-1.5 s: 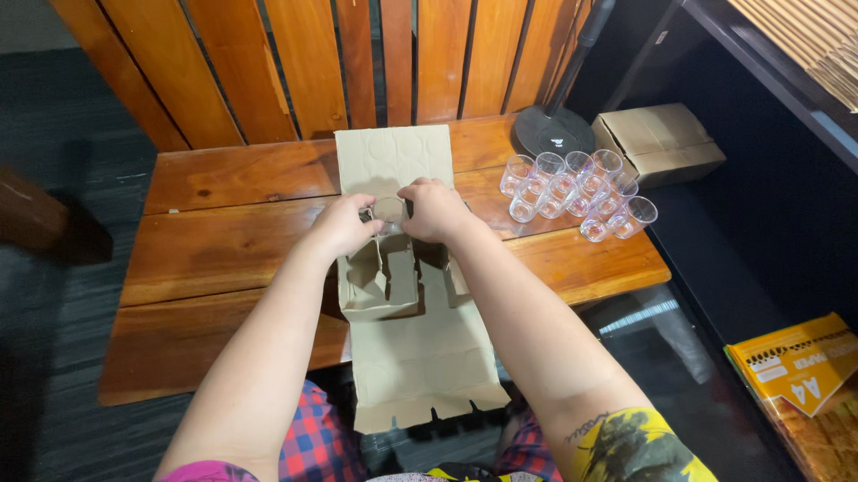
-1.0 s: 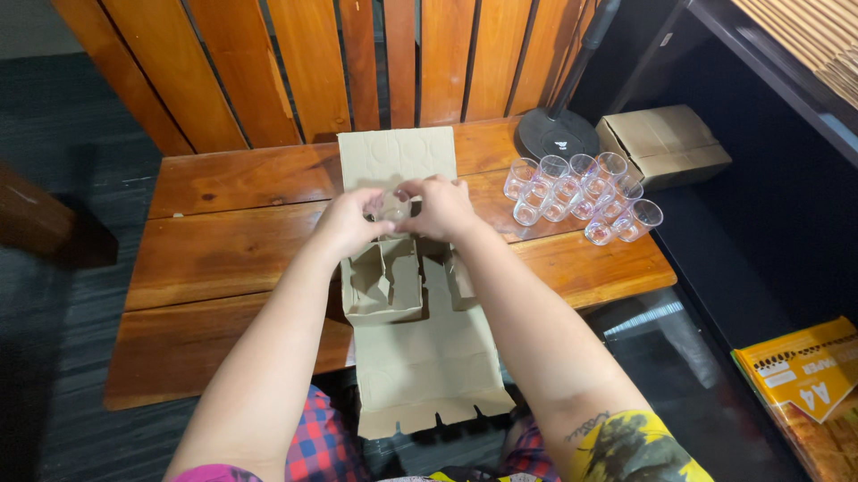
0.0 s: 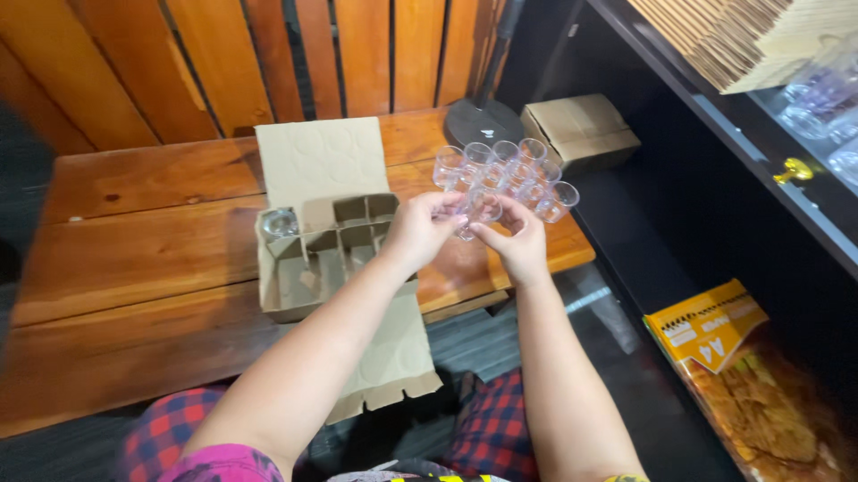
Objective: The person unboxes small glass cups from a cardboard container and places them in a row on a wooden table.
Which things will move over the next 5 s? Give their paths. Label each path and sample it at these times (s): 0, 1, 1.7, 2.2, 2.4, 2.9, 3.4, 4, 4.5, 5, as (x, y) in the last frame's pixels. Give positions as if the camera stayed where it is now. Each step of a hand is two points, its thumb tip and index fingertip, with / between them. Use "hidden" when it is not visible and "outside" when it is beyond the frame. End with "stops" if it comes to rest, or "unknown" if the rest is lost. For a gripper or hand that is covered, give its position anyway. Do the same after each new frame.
small clear glass cup: (476, 213) (504, 201) (503, 206) stops
small clear glass cup: (279, 225) (279, 225) (279, 225) (279, 225) (279, 225) (279, 225) (266, 219) (270, 221) (292, 197) (403, 209)
left hand: (463, 221)/(463, 195) (496, 217)/(487, 202) (498, 226)/(484, 213) (391, 242)/(390, 229) (314, 228)/(309, 216) (259, 235)/(256, 223) (260, 237)/(262, 220) (269, 248)/(261, 217) (289, 213)/(264, 182) (410, 226)/(385, 182)
right hand: (466, 229)/(485, 196) (495, 217)/(522, 212) (504, 224)/(522, 220) (511, 227)/(516, 223) (459, 216)/(463, 214) (287, 234)/(292, 217) (266, 239)/(284, 219) (263, 239)/(277, 210) (302, 207)/(314, 169) (397, 242)/(414, 194)

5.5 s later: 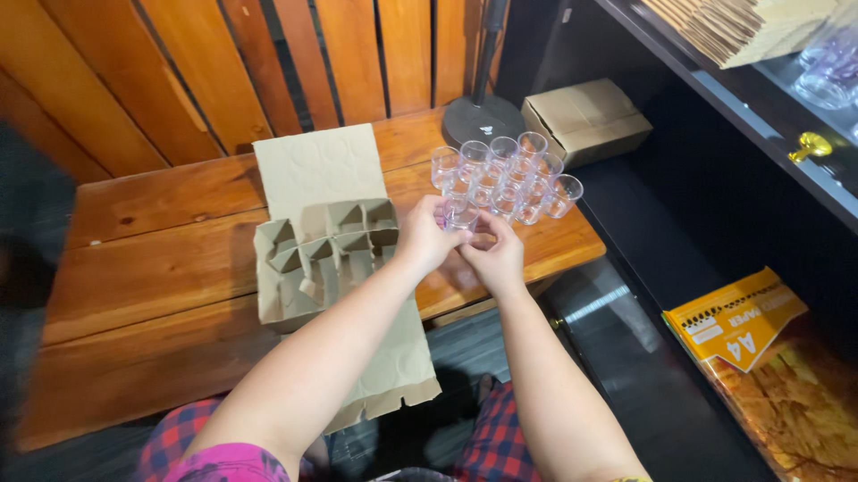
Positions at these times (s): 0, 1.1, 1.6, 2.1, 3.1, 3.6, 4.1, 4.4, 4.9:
small clear glass cup: (456, 217) (473, 206) (469, 215) stops
left hand: (469, 237)/(450, 204) (476, 233)/(454, 212) (447, 314)/(439, 274) outside/(303, 420) (291, 289)/(304, 293) (288, 283)/(304, 285) (289, 279)/(308, 276) (281, 289)/(263, 251) (274, 367)/(257, 301)
right hand: (462, 242)/(475, 209) (476, 229)/(487, 222) (476, 233)/(484, 231) (419, 448)/(416, 366) (402, 398)/(405, 396) (403, 397)/(408, 393) (405, 394)/(410, 392) (409, 390)/(413, 386) (402, 315)/(402, 304)

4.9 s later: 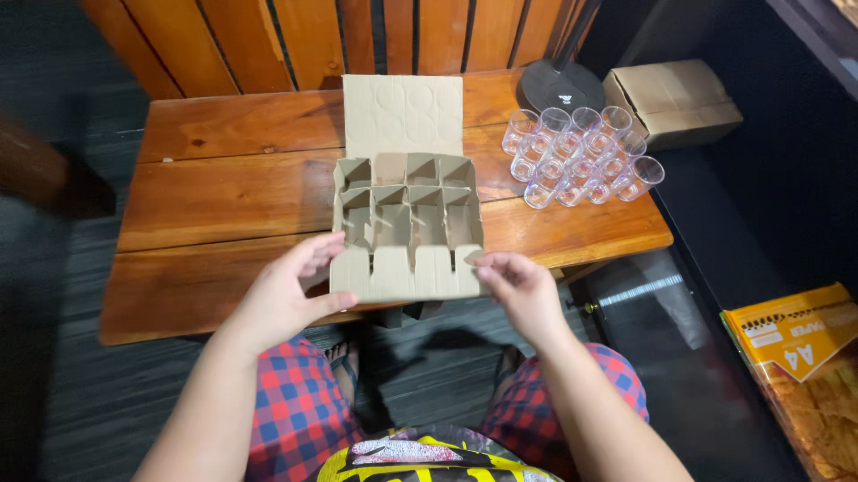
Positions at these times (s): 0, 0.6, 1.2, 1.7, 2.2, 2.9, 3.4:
left hand: (360, 301)/(343, 236) (363, 242)/(354, 215) (363, 236)/(358, 219) (364, 221)/(359, 227) (364, 213)/(325, 190) (361, 154)/(328, 160) (310, 152)/(344, 178)
right hand: (475, 273)/(476, 262) (455, 247)/(467, 220) (464, 231)/(473, 216) (459, 219)/(467, 214) (457, 212)/(482, 196) (448, 225)/(475, 192) (452, 224)/(480, 195)

